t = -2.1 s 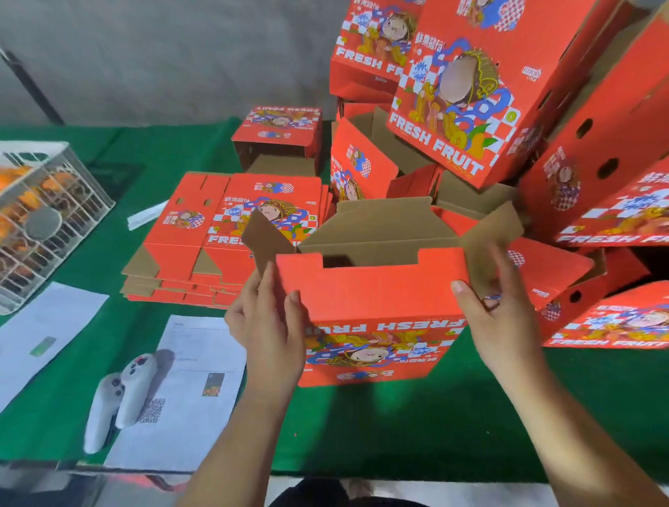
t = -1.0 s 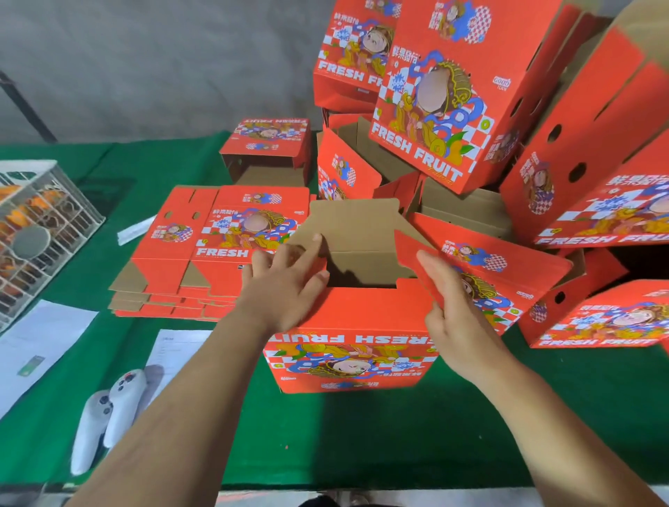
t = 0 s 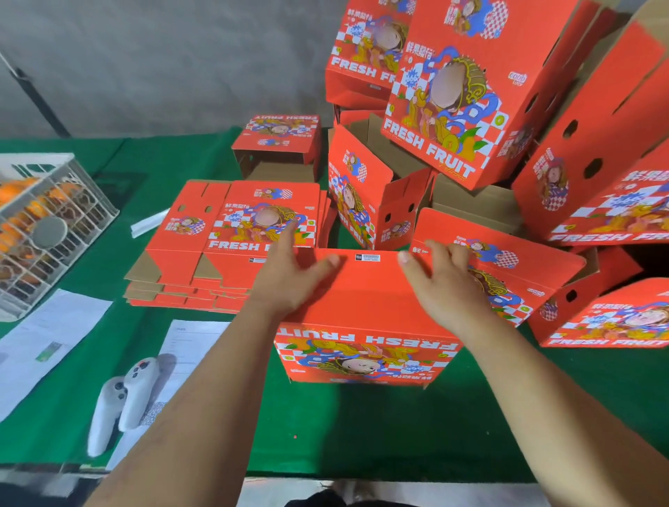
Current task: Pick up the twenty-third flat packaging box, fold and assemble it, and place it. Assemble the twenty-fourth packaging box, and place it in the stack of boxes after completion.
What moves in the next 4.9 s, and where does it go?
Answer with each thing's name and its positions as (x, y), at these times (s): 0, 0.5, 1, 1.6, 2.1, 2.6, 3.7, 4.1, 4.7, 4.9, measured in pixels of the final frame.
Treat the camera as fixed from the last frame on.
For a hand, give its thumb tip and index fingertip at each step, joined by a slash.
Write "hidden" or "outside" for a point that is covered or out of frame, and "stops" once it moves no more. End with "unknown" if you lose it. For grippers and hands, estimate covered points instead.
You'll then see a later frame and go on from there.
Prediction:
red Fresh Fruit cardboard box: (366, 314) (379, 306) (343, 247) (363, 171) (468, 152) (332, 243) (545, 326) (567, 333) (615, 350) (628, 353)
left hand: (335, 257)/(297, 226) (270, 246)/(273, 262) (246, 277)/(231, 226) (304, 229)/(294, 204) (379, 236)/(356, 198) (305, 305)/(291, 288) (469, 368)/(435, 295) (472, 356)/(449, 302) (472, 341)/(482, 332) (407, 328)/(414, 314)
right hand: (402, 256)/(424, 246) (468, 223)/(465, 233) (425, 258)/(427, 230) (442, 227)/(466, 174) (508, 241)/(560, 216) (405, 296)/(419, 263) (605, 365)/(629, 381) unknown

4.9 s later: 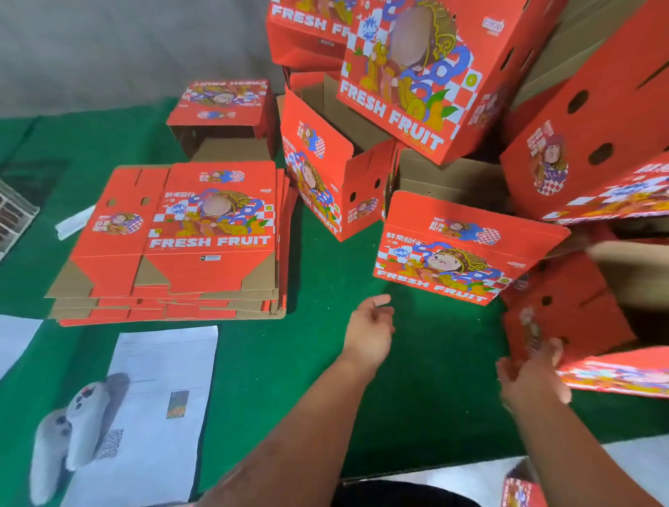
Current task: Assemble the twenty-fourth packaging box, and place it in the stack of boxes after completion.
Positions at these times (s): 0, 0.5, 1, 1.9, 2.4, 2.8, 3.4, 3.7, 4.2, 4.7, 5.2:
red Fresh Fruit cardboard box: (596, 319) (560, 331) stops
red Fresh Fruit cardboard box: (176, 228) (176, 228) (182, 223) (265, 253) (280, 277) (311, 284) (315, 299) (319, 310) (331, 287) (384, 297) (376, 301)
left hand: (381, 320)/(387, 303) (308, 281)/(313, 265) (278, 294)/(271, 267) (172, 315)/(181, 323) (201, 328)/(247, 321) (217, 319)/(266, 316) (266, 371)/(250, 313) (217, 328)/(214, 306) (208, 323)/(221, 317) (281, 298)/(259, 266) (262, 281)/(198, 263)
right hand: (560, 337)/(543, 365) (317, 281)/(304, 283) (272, 262)/(275, 260) (358, 246)/(347, 234) (345, 286)/(348, 274) (370, 281)/(375, 263) (412, 265)/(395, 244) (433, 263)/(403, 255) (427, 282)/(413, 258) (485, 266)/(483, 255) (486, 269)/(496, 230)

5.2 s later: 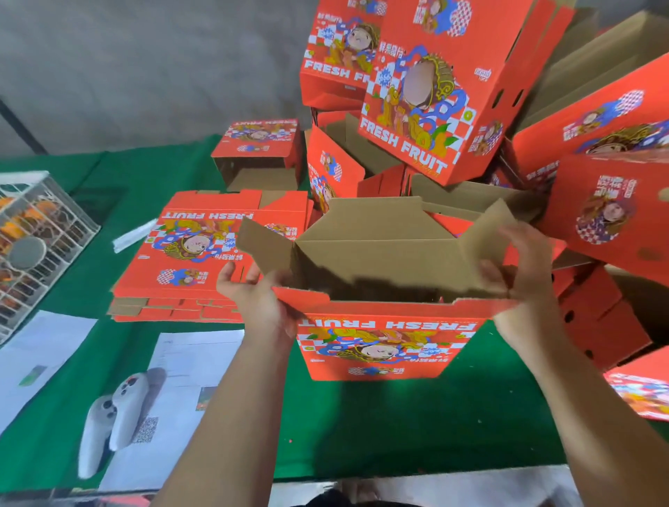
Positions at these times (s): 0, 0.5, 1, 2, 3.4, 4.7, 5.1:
red Fresh Fruit cardboard box: (387, 298) (386, 292) (382, 292) (380, 289) (381, 306) (614, 95) (627, 86)
left hand: (290, 279)/(239, 261) (266, 260)/(265, 241) (302, 276)/(305, 231) (319, 225)/(315, 215) (289, 257)/(298, 254) (484, 190)/(489, 118) (493, 223)/(509, 174)
right hand: (486, 273)/(491, 237) (518, 264)/(476, 272) (443, 274)/(487, 225) (447, 212)/(439, 256) (443, 242)/(451, 244) (553, 153)/(648, 123) (508, 170)/(619, 127)

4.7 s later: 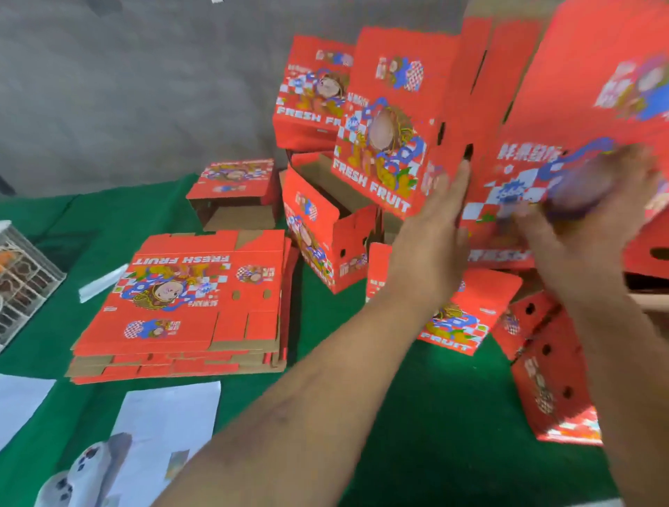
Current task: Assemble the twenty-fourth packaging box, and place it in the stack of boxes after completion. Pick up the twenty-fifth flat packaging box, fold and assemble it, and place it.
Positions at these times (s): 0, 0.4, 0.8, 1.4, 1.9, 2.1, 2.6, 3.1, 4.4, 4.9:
red Fresh Fruit cardboard box: (559, 146) (568, 132) (591, 144) (528, 183) stops
red Fresh Fruit cardboard box: (188, 293) (188, 293) (188, 293) (188, 293) (194, 290) (196, 297) (263, 321) (272, 304) (269, 328) (301, 334)
left hand: (451, 234)/(450, 168) (464, 264)/(475, 215) (435, 251)/(444, 230) (334, 273)/(341, 264) (278, 304)/(278, 290) (285, 339)/(277, 311) (205, 366)/(178, 364) (199, 357)/(208, 361) (216, 344)/(171, 315) (240, 351)/(215, 322)
right hand: (511, 201)/(593, 170) (473, 212)/(570, 171) (524, 192)/(606, 172) (340, 294)/(335, 263) (295, 310)/(296, 284) (291, 313)/(294, 295) (344, 315)/(336, 309) (343, 290)/(341, 280) (306, 286)/(315, 249) (350, 284)/(358, 280)

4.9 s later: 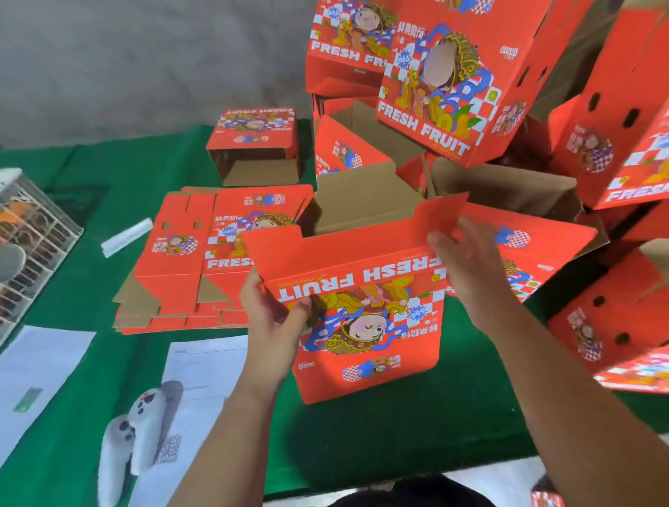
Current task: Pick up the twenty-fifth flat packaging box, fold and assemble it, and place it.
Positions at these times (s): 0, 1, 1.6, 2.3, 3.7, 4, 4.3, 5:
red Fresh Fruit cardboard box: (355, 287) (421, 293) (463, 307) (467, 303) (443, 293) (428, 297) (422, 297) (436, 305)
left hand: (306, 302)/(276, 273) (337, 313)/(307, 296) (352, 316)/(342, 317) (357, 311)/(355, 305) (326, 288)/(313, 255) (327, 293)/(316, 256) (318, 280)/(306, 249) (328, 310)/(340, 258)
right hand: (427, 234)/(426, 231) (492, 261)/(484, 274) (531, 285)/(526, 316) (534, 278)/(524, 306) (496, 274)/(524, 301) (479, 288)/(472, 246) (447, 292)/(449, 275) (395, 330)/(381, 286)

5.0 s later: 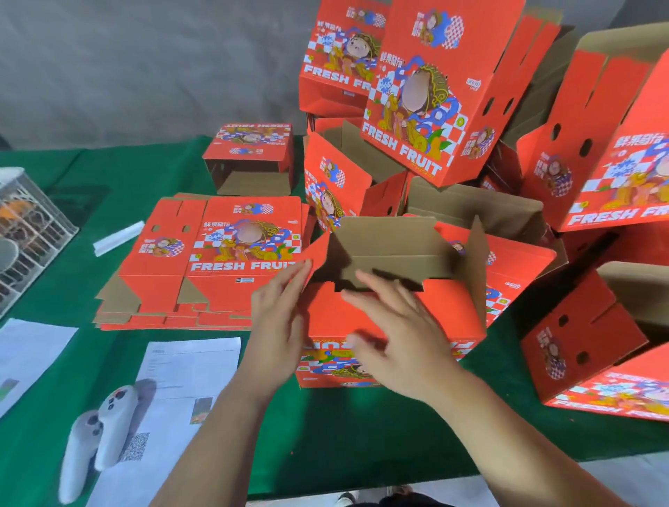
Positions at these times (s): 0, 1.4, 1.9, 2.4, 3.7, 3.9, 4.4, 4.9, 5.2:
red Fresh Fruit cardboard box: (382, 308) (377, 321) (377, 326) (383, 322) (419, 302) (453, 312) (540, 332) (545, 323) (533, 317)
left hand: (292, 312)/(306, 263) (351, 288)/(316, 252) (325, 267)/(295, 254) (275, 263)/(282, 267) (359, 346)/(345, 319) (373, 362)/(369, 336) (487, 362)/(442, 308) (478, 353)/(439, 304) (469, 340)/(429, 294)
right hand: (350, 333)/(342, 291) (392, 295)/(415, 253) (413, 263)/(435, 251) (450, 246)/(461, 249) (465, 324)/(474, 318) (487, 350)/(514, 342) (565, 402)/(554, 395) (584, 389)/(533, 379) (558, 371)/(529, 366)

